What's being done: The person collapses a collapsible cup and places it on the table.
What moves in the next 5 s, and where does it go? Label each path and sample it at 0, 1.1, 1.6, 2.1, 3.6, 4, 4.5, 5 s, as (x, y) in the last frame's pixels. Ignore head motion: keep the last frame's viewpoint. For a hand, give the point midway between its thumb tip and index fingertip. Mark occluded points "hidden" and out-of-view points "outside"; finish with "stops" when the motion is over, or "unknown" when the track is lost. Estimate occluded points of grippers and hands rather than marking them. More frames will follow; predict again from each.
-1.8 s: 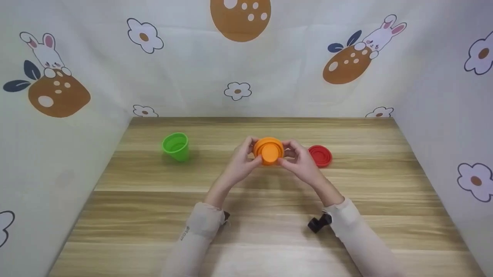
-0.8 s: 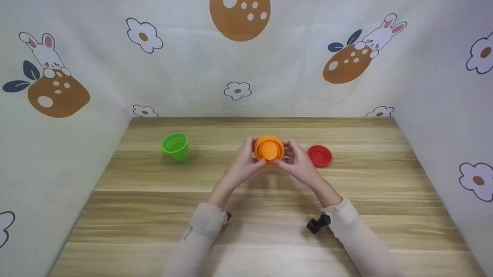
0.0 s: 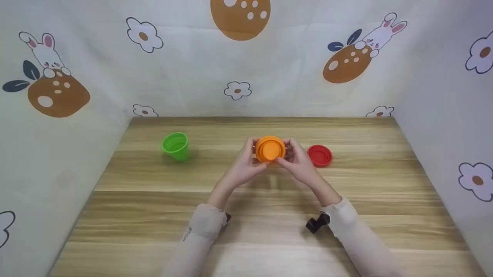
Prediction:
orange collapsible cup: (270, 149) (272, 149) (270, 149) (268, 148) (266, 150) (262, 148) (251, 145) (244, 149)
left hand: (264, 155) (264, 149) (262, 148) (259, 148) (254, 150) (252, 149) (239, 145) (233, 151)
right hand: (273, 154) (274, 153) (273, 153) (273, 153) (272, 151) (268, 150) (256, 148) (249, 152)

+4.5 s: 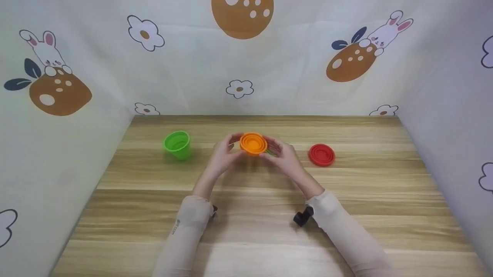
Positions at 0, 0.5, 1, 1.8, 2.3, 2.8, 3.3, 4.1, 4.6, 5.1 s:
orange collapsible cup: (253, 144) (246, 148) (246, 157) (245, 160) stops
green collapsible cup: (178, 145) (178, 145) (178, 145) (178, 145) (178, 145) (178, 145) (178, 145) (178, 145) (182, 145) (195, 148)
left hand: (241, 145) (234, 151) (236, 160) (235, 164) (234, 164) (234, 162) (205, 134) (167, 143) (173, 144) (187, 146)
right hand: (258, 148) (251, 151) (250, 159) (250, 162) (250, 162) (250, 161) (249, 160) (249, 158) (246, 155) (239, 153)

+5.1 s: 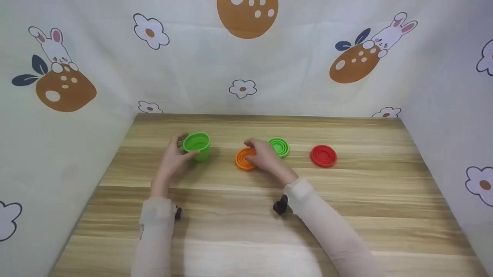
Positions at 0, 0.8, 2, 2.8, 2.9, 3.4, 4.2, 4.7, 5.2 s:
green collapsible cup: (197, 146) (220, 150) (248, 150) (262, 158) (263, 159) (268, 154) (267, 153) (264, 151) (270, 151)
left hand: (189, 145) (212, 148) (241, 145) (252, 155) (252, 155) (257, 153) (256, 152) (254, 152) (257, 154)
right hand: (241, 152) (229, 150) (254, 142) (264, 152) (266, 152) (270, 148) (271, 151) (270, 152) (276, 153)

